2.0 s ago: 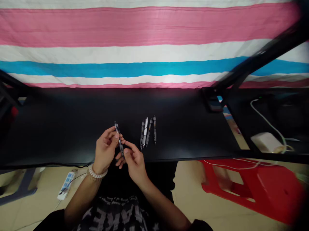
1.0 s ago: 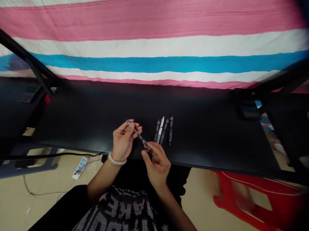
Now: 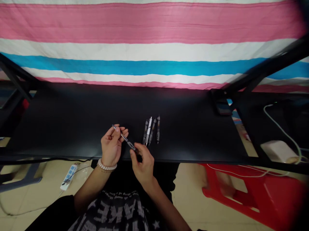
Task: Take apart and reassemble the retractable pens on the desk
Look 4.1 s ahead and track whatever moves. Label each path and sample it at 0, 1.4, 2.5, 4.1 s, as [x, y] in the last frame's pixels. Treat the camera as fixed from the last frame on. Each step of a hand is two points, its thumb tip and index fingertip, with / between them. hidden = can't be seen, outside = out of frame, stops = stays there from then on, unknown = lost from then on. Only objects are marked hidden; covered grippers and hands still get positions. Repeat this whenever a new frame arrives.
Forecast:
gray retractable pen: [125, 139] [118, 144] hidden [123, 122]
gray retractable pen: [145, 132] [145, 132] [137, 122] [126, 122]
white retractable pen: [149, 131] [149, 131] [142, 129] [128, 122]
gray retractable pen: [152, 132] [152, 132] [145, 124] [131, 123]
gray retractable pen: [158, 129] [158, 129] [148, 123] [102, 184]
left hand: [119, 128]/[119, 126] [110, 126]/[119, 128] [146, 149]/[146, 125] [138, 161]/[139, 167]
right hand: [133, 150]/[132, 145] [125, 157]/[122, 156] [146, 133]/[143, 127] [121, 195]/[116, 192]

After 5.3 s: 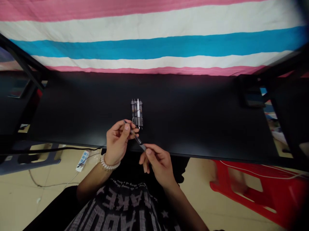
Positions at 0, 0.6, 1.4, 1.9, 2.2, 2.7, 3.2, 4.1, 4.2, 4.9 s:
gray retractable pen: [141, 114] [141, 114] [141, 114] [141, 114] [141, 114] [141, 114] [141, 114] [141, 112] [148, 114] [136, 130]
gray retractable pen: [136, 137] [134, 131] [132, 130] [137, 130] [137, 131] [131, 134] [139, 134] [177, 112] stops
left hand: [131, 126]/[132, 123] [127, 121]/[127, 118] [122, 119]/[123, 118] [127, 119]/[128, 118] [128, 120]/[129, 119] [123, 118]/[128, 121] [127, 115]/[137, 116] [132, 126]/[133, 126] [133, 126]/[134, 126] [134, 118]/[134, 112]
right hand: [146, 149]/[140, 147] [145, 144]/[145, 139] [148, 143]/[146, 141] [145, 141]/[147, 134] [149, 140]/[146, 139] [138, 144]/[135, 153] [148, 145]/[145, 145] [144, 127]/[141, 125] [147, 127]/[145, 126] [146, 140]/[141, 135]

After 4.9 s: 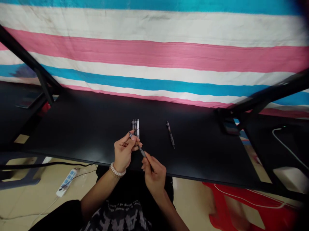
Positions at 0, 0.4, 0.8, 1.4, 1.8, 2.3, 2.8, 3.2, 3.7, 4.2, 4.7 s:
white retractable pen: [138, 130] [138, 130] [138, 130] [138, 130] [138, 130] [138, 130] [138, 130] [138, 130] [146, 135] [135, 150] [138, 146]
gray retractable pen: [139, 148] [138, 140] [141, 138] [141, 142] [140, 146] [134, 154] [143, 147] [166, 137] stops
left hand: [136, 137]/[136, 131] [131, 130]/[130, 126] [132, 125]/[130, 122] [134, 132]/[132, 129] [135, 138]/[134, 134] [126, 137]/[131, 139] [128, 131]/[137, 128] [131, 140]/[131, 135] [133, 142]/[133, 139] [137, 137]/[139, 134] [131, 134]/[132, 134]
right hand: [145, 157]/[141, 152] [144, 150]/[144, 145] [151, 152]/[149, 149] [147, 153]/[146, 148] [147, 152]/[143, 164] [140, 165]/[136, 173] [151, 158]/[147, 163] [154, 146]/[157, 141] [145, 145]/[144, 143] [139, 165]/[139, 158] [145, 160]/[145, 153]

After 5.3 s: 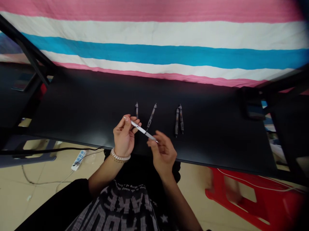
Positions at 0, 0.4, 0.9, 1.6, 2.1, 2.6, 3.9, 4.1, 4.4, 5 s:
gray retractable pen: [152, 116] [152, 116] [152, 116] [152, 116] [152, 116] [152, 116] [153, 114] [148, 117] [140, 132] [142, 131]
white retractable pen: [142, 130] [141, 132] [140, 130] [140, 131] [140, 132] [139, 132] [168, 120] stops
left hand: [129, 117]/[130, 116] [129, 117]/[131, 117] [127, 115]/[127, 114] [128, 116]/[129, 116] [128, 117]/[129, 117] [130, 116]/[132, 118] [140, 122]/[139, 118] [135, 120]/[134, 114] [135, 120]/[137, 118] [134, 119]/[135, 118]
right hand: [151, 141]/[152, 136] [152, 144]/[149, 139] [152, 142]/[151, 137] [148, 140]/[147, 134] [148, 140]/[146, 141] [145, 141]/[142, 151] [146, 124]/[145, 124] [147, 131]/[146, 125] [145, 143]/[138, 142] [149, 141]/[148, 135]

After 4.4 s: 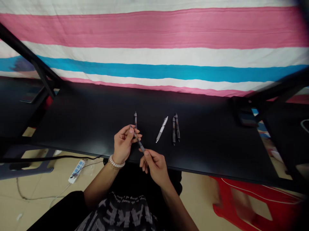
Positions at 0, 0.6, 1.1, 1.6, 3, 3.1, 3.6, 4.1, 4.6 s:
gray retractable pen: [136, 121] [136, 121] [136, 121] [136, 121] [129, 119] [132, 119] [137, 133] stops
gray retractable pen: [138, 140] [140, 139] [141, 141] [140, 140] [160, 130] [161, 132] [167, 129] [165, 130] [165, 130]
white retractable pen: [162, 129] [162, 129] [162, 129] [162, 129] [162, 129] [166, 128] [171, 128] stops
left hand: [134, 129]/[136, 127] [133, 128]/[133, 127] [129, 126]/[130, 125] [131, 128]/[132, 127] [136, 122]/[130, 116] [134, 121]/[130, 115] [139, 127]/[137, 121] [135, 127]/[136, 127] [133, 127]/[130, 120]
right hand: [144, 151]/[137, 151] [147, 149]/[146, 143] [150, 151]/[149, 147] [147, 150]/[146, 146] [158, 139]/[162, 138] [158, 139]/[163, 136] [156, 139]/[157, 135] [149, 147]/[144, 141] [148, 146]/[148, 140]

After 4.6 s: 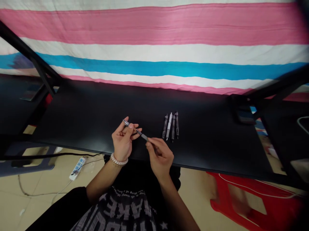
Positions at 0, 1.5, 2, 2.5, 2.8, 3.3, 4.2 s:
gray retractable pen: [137, 132] [139, 132] [132, 141] [136, 130] [148, 127] [131, 118] [133, 120]
gray retractable pen: [165, 126] [165, 126] [165, 126] [165, 126] [162, 126] [154, 124] [138, 120]
white retractable pen: [169, 126] [169, 126] [169, 126] [169, 126] [165, 124] [139, 125] [142, 128]
gray retractable pen: [173, 128] [173, 128] [173, 128] [173, 128] [169, 122] [144, 123] [146, 122]
gray retractable pen: [177, 124] [177, 124] [177, 124] [177, 124] [172, 119] [164, 120] [150, 120]
left hand: [133, 124]/[130, 117] [135, 125]/[131, 120] [124, 122]/[133, 129] [130, 112]/[138, 113] [149, 135]/[143, 117] [139, 143]/[144, 121] [145, 149]/[149, 126]
right hand: [148, 142]/[148, 137] [148, 140]/[146, 140] [142, 147]/[136, 155] [169, 138]/[168, 136] [167, 127]/[169, 120] [142, 131]/[143, 122] [147, 130]/[145, 126]

